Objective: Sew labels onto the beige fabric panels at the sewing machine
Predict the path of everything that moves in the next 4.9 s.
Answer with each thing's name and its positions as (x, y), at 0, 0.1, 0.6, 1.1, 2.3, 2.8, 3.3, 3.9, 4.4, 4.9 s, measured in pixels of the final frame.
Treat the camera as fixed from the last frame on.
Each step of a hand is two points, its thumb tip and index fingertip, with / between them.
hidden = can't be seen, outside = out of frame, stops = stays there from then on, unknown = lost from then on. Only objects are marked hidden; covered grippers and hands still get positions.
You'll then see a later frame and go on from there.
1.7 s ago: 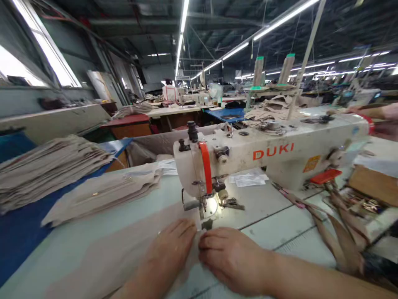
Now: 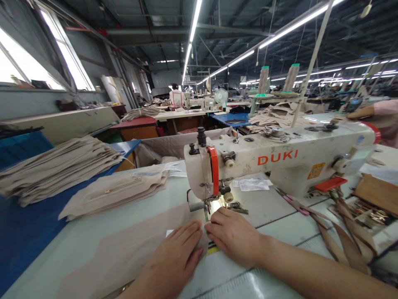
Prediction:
beige fabric panel: (138, 259) (141, 258) (152, 237) (155, 229) (118, 278) hidden hidden (111, 190) stops
white satin label: (171, 233) (173, 232) (179, 218) (180, 216) hidden hidden hidden hidden hidden hidden
left hand: (198, 247)/(204, 230) (201, 245)/(206, 229) (206, 230)/(210, 217) (207, 227)/(211, 214) (187, 266)/(195, 236) unknown
right hand: (210, 235)/(209, 235) (211, 233)/(211, 235) (215, 222)/(215, 224) (214, 222)/(215, 225) (212, 241)/(213, 249) (211, 245)/(213, 256) (213, 241)/(211, 253) (216, 251)/(209, 253) (216, 250)/(208, 251) (214, 240)/(211, 249)

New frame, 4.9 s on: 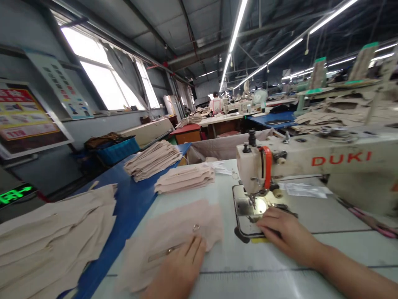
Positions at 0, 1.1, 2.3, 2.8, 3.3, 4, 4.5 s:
beige fabric panel: (171, 245) (215, 212) (216, 217) stops
white satin label: hidden hidden hidden (301, 184) (281, 211) (236, 230) (243, 214)
left hand: (185, 252)/(203, 241) (242, 231)/(241, 210) (238, 228)/(239, 210) (240, 230)/(237, 212) (241, 220)/(242, 215) (231, 228)/(231, 217) (240, 214)/(247, 218)
right hand: (261, 226)/(259, 234) (300, 193)/(300, 198) (314, 186)/(313, 190) (309, 188)/(310, 192) (292, 214)/(289, 218) unknown

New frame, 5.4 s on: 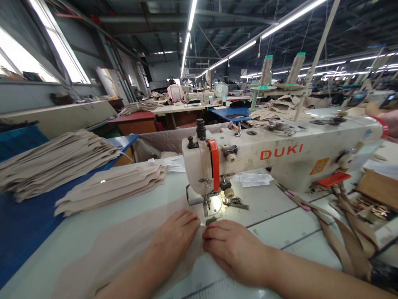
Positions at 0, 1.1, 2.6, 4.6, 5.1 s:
beige fabric panel: (136, 251) (134, 253) (148, 231) hidden (109, 183)
white satin label: (200, 230) (201, 221) hidden hidden hidden
left hand: (192, 224)/(202, 228) (189, 231)/(201, 227) (203, 223)/(210, 211) unknown
right hand: (209, 253)/(205, 254) (207, 232)/(206, 229) (214, 217)/(213, 218) (215, 239)/(210, 244) unknown

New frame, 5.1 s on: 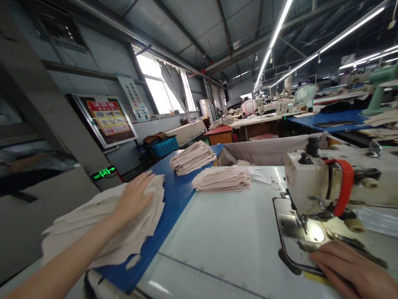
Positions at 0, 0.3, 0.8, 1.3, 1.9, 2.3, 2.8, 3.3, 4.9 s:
beige fabric panel: (109, 212) (135, 213) (179, 215) (240, 236) (244, 222) (243, 218) stops
white satin label: hidden hidden hidden hidden hidden hidden (391, 213) (291, 259) (293, 228)

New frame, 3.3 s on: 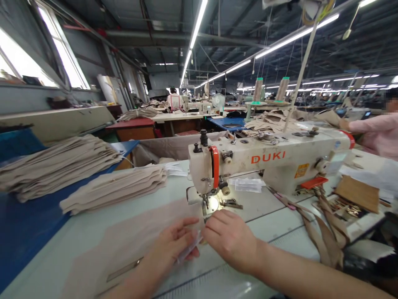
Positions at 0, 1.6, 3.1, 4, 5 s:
beige fabric panel: (137, 249) (137, 249) (143, 239) (140, 244) (154, 224)
white satin label: (190, 247) (195, 215) (202, 224) (171, 222) (181, 212)
left hand: (202, 231)/(200, 223) (190, 222)/(196, 222) (189, 225)/(203, 223) (194, 231)/(202, 222) (205, 221)/(209, 210)
right hand: (202, 236)/(209, 242) (200, 215)/(202, 213) (205, 255)/(200, 248) (206, 225)/(204, 224) (212, 215)/(213, 217)

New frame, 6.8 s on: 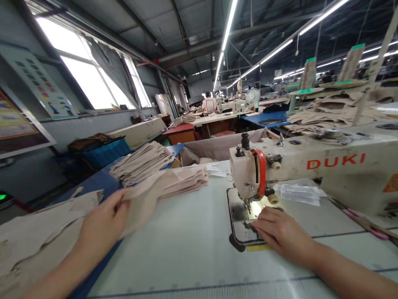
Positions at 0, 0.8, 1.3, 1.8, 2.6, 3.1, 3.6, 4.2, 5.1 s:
beige fabric panel: (149, 198) (174, 179) stops
beige fabric panel: (44, 228) (44, 228) hidden (125, 288) (187, 255) (193, 228) (199, 220) stops
left hand: (128, 204)/(139, 185) (105, 214)/(100, 196) outside/(9, 263) (174, 257)/(181, 259) (223, 289)/(229, 248) (234, 238)/(235, 216) stops
right hand: (257, 226)/(254, 234) (260, 232)/(252, 233) (260, 233)/(253, 231) (259, 226)/(255, 232) (258, 223)/(257, 229) (266, 215)/(268, 220) (303, 186)/(304, 191) (303, 183)/(304, 188) (303, 192)/(302, 194)

